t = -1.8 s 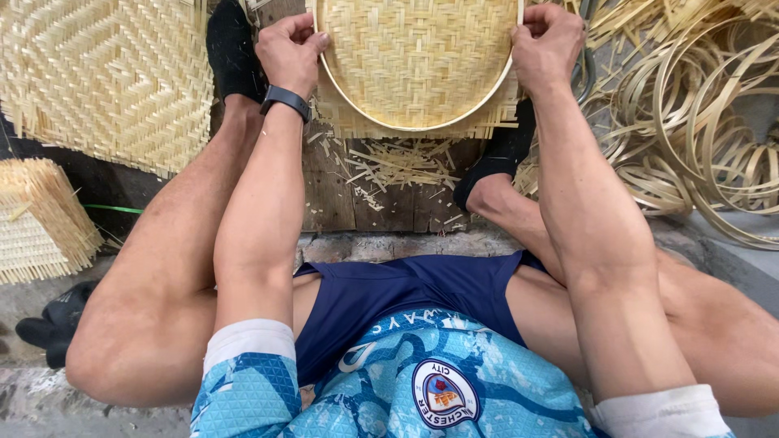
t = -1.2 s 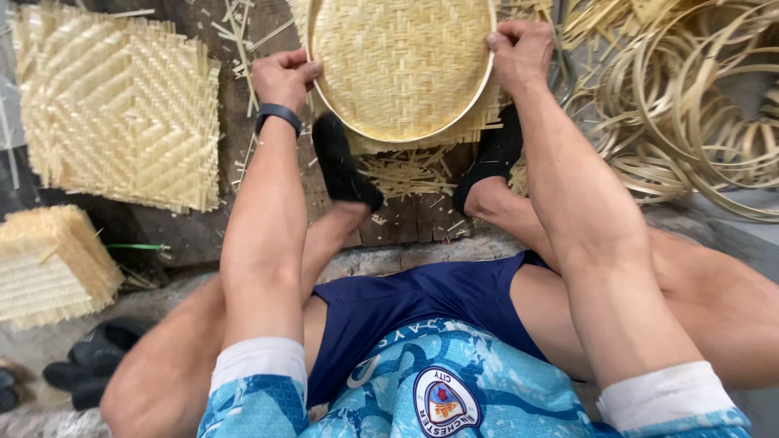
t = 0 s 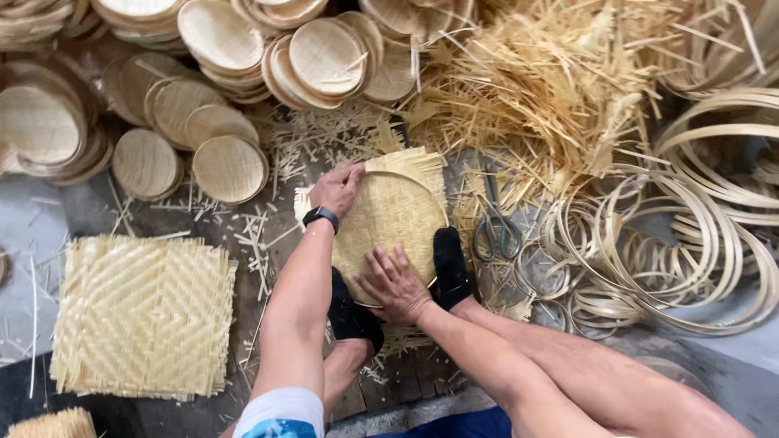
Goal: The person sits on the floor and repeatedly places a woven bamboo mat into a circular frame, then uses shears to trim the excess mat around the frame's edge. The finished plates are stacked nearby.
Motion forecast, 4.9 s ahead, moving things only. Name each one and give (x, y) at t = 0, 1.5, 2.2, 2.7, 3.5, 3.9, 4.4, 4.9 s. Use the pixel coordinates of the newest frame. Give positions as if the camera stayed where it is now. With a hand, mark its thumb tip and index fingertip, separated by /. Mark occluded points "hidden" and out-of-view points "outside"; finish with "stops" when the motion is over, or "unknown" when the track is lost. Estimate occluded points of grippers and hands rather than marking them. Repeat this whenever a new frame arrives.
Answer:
thin bamboo hoop: (387, 240) (384, 241) (383, 240) (385, 248) (370, 243) (384, 220) (380, 260) (378, 257)
woven bamboo mat: (383, 229) (384, 238) (382, 238) (385, 248) (371, 242) (383, 218) (380, 260) (376, 257)
round wooden mold: hidden hidden hidden hidden hidden (386, 217) (380, 259) (378, 256)
large metal shears: (494, 221) (494, 221) (494, 221) (494, 221) (494, 221) (494, 221) (494, 221) (476, 230)
left hand: (363, 168)/(360, 164) (365, 168)/(361, 175) (328, 189)/(328, 202) (338, 246)/(307, 235) (288, 235)/(304, 246) (293, 216)/(316, 204) (329, 268)/(312, 272) (372, 236)/(325, 239)
right hand: (367, 308)/(353, 271) (414, 166)/(417, 174) (369, 311)/(361, 271) (372, 308)/(367, 272) (436, 209)/(423, 218) (467, 178)/(449, 184) (424, 249)/(432, 246) (477, 263)/(494, 248)

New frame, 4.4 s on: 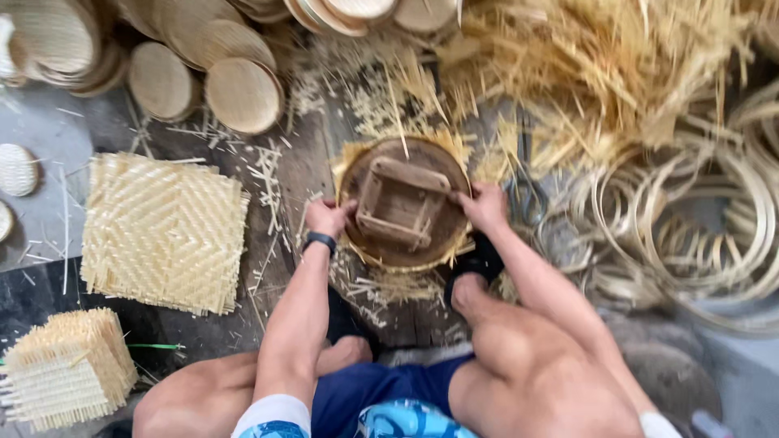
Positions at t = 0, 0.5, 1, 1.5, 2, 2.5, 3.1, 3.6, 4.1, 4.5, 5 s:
thin bamboo hoop: (405, 204) (403, 201) (386, 179) (386, 179) (389, 176) (393, 182) (391, 187) stops
woven bamboo mat: (405, 204) (401, 201) (388, 179) (387, 179) (389, 176) (393, 182) (391, 187) stops
round wooden mold: (405, 203) (403, 200) (386, 179) (386, 179) (389, 176) (393, 182) (392, 186) stops
large metal shears: (525, 183) (514, 181) (512, 203) (473, 187) (481, 170) (467, 158) (465, 158) (473, 161) (473, 163) (474, 163) (462, 155)
left hand: (352, 206)/(335, 207) (399, 179)/(349, 177) (433, 192)/(405, 151) (433, 198)/(406, 153) (428, 212)/(421, 158) (415, 229)/(433, 179) (394, 242)/(429, 204) (432, 223)/(409, 179) (413, 248)/(414, 194) (397, 255)/(413, 203) (405, 233)/(415, 188)
right hand: (453, 197)/(462, 195) (508, 215)/(530, 201) (505, 216)/(528, 207) (483, 208)/(496, 199) (492, 182)/(502, 173) (479, 178)/(494, 161) (488, 170)/(492, 170) (490, 166)/(498, 164) (495, 170)/(496, 163) (493, 170)/(496, 170) (479, 165)/(492, 160)

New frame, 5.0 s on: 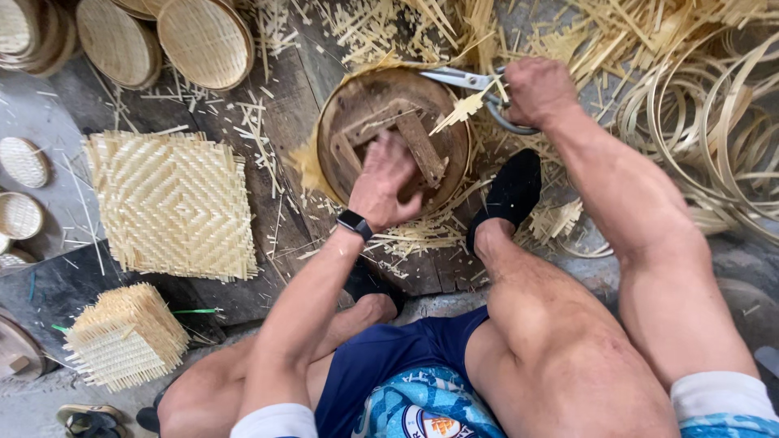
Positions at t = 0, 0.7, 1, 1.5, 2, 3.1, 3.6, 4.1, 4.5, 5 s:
large metal shears: (487, 84) (472, 83) (489, 93) (487, 99) (484, 103) (461, 96) (464, 94) (472, 90) (470, 88) (590, 63)
left hand: (420, 191)/(423, 142) (439, 173)/(407, 111) (426, 193)/(424, 129) (429, 144)/(373, 135) (443, 166)/(396, 127) (436, 183)/(401, 129) (433, 186)/(402, 130) (423, 200)/(413, 140) (414, 210)/(422, 148) (425, 183)/(425, 170)
right hand: (509, 94)/(526, 85) (493, 104)/(505, 67) (509, 104)/(523, 90) (515, 111)/(526, 98) (519, 128)/(522, 108) (499, 121)/(502, 82) (489, 109)/(505, 93) (495, 111)/(506, 83) (503, 101)/(509, 78) (579, 84)/(616, 62)

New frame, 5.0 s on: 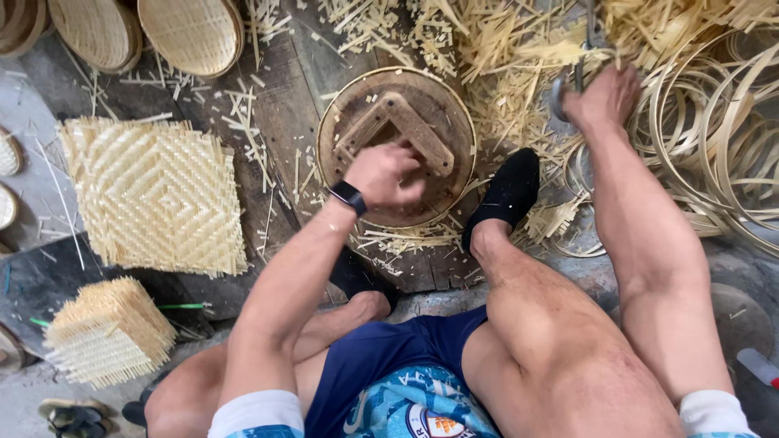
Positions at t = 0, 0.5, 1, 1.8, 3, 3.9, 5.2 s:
thin bamboo hoop: (397, 147) (399, 148) (397, 144) (414, 121) (409, 101) hidden hidden
round wooden mold: (397, 147) (399, 148) (397, 144) (413, 120) (429, 112) (421, 98) hidden
woven bamboo mat: (155, 197) (155, 197) (155, 197) (155, 197) (155, 197) (155, 197) (390, 114)
left hand: (417, 182)/(416, 168) (426, 71)/(416, 65) (346, 76)/(338, 89) (361, 186)/(362, 186) (376, 191)/(347, 141) (263, 143)/(213, 125) (405, 220)/(399, 181)
right hand: (573, 80)/(610, 58) (466, 132)/(472, 130) (471, 148)/(483, 136) (487, 135)/(492, 136) (437, 148)/(426, 118) (489, 103)/(464, 101) (462, 114)/(467, 100)

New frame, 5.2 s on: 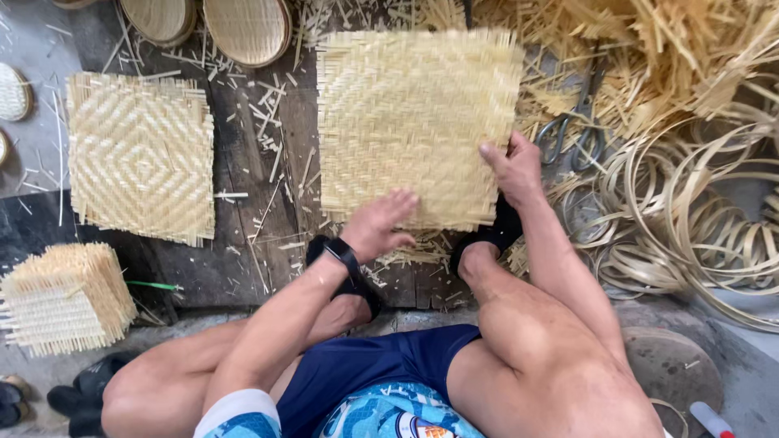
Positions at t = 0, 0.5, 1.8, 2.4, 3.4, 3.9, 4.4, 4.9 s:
woven bamboo mat: (417, 129) (412, 122) (403, 108) (406, 117) stops
thin bamboo hoop: hidden hidden hidden outside (550, 394) (429, 229) (393, 166) (399, 113)
left hand: (411, 229)/(413, 191) (333, 150)/(325, 148) (339, 147)/(309, 132) (488, 161)/(504, 132) (382, 221)/(396, 280) (244, 174)/(283, 191) (222, 130)/(250, 160) (290, 118)/(295, 105)
right hand: (481, 142)/(486, 131) (462, 138)/(498, 109) (683, 148)/(730, 138) (725, 248)/(699, 245) (417, 297)/(443, 300) (702, 201)/(620, 232) (598, 144)/(545, 150) (510, 102)/(516, 85)

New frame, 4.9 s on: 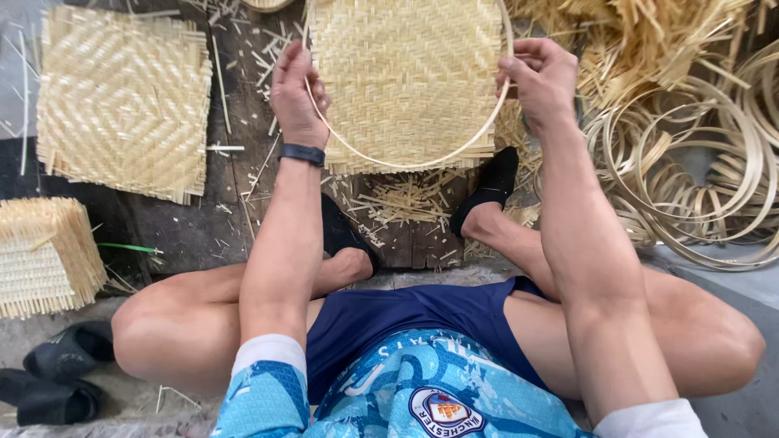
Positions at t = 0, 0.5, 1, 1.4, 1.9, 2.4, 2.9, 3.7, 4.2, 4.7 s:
woven bamboo mat: (404, 75) (404, 75) (404, 75) (404, 75) (404, 75) (418, 69) (407, 73) (407, 104) stops
thin bamboo hoop: (408, 63) (399, 84) (402, 79) (405, 81) (393, 89) (418, 76) (409, 85) (407, 110) stops
left hand: (301, 58)/(305, 48) (322, 87)/(312, 72) (323, 88)/(316, 76) (328, 99)/(322, 92) (323, 90)/(308, 79) (384, 5)/(373, 14) outside/(385, 17) (385, 7)/(379, 8) (329, 59)/(338, 87) (334, 56)/(341, 82)
right hand: (507, 59)/(511, 47) (476, 66)/(477, 50) (482, 59)/(492, 56) (479, 71)/(484, 62) (467, 87)/(472, 77) (390, 148)/(378, 108) outside/(419, 4) (455, 22)/(458, 36) (347, 25)/(384, 46) (372, 171)/(364, 133)

